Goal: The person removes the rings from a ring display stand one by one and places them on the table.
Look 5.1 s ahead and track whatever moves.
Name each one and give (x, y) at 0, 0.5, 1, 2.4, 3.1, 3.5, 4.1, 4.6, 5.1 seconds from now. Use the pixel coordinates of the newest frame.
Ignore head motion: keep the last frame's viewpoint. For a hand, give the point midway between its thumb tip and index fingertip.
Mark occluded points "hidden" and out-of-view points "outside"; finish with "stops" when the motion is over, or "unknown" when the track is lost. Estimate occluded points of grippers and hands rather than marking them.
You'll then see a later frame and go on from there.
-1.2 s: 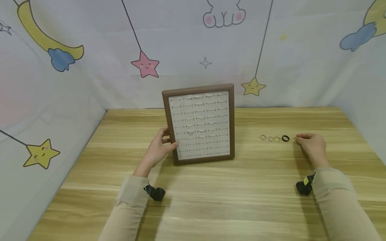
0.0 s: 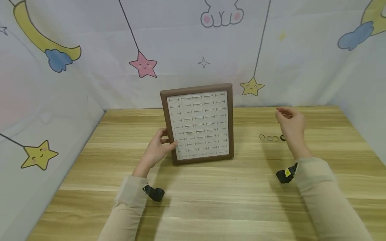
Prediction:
silver ring: (189, 133) (189, 133) (189, 133) hidden hidden (188, 133) (206, 121) (236, 110) (272, 119)
right hand: (272, 110) (233, 104) (199, 124) (184, 134) (186, 134) (186, 133) (204, 119) (233, 109) (268, 117)

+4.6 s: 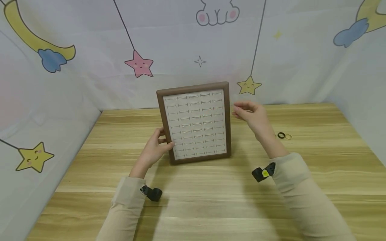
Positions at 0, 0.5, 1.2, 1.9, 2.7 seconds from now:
silver ring: (233, 109) (269, 117) (294, 133) (295, 137) (296, 138)
right hand: (230, 108) (265, 115) (287, 130) (288, 134) (294, 133)

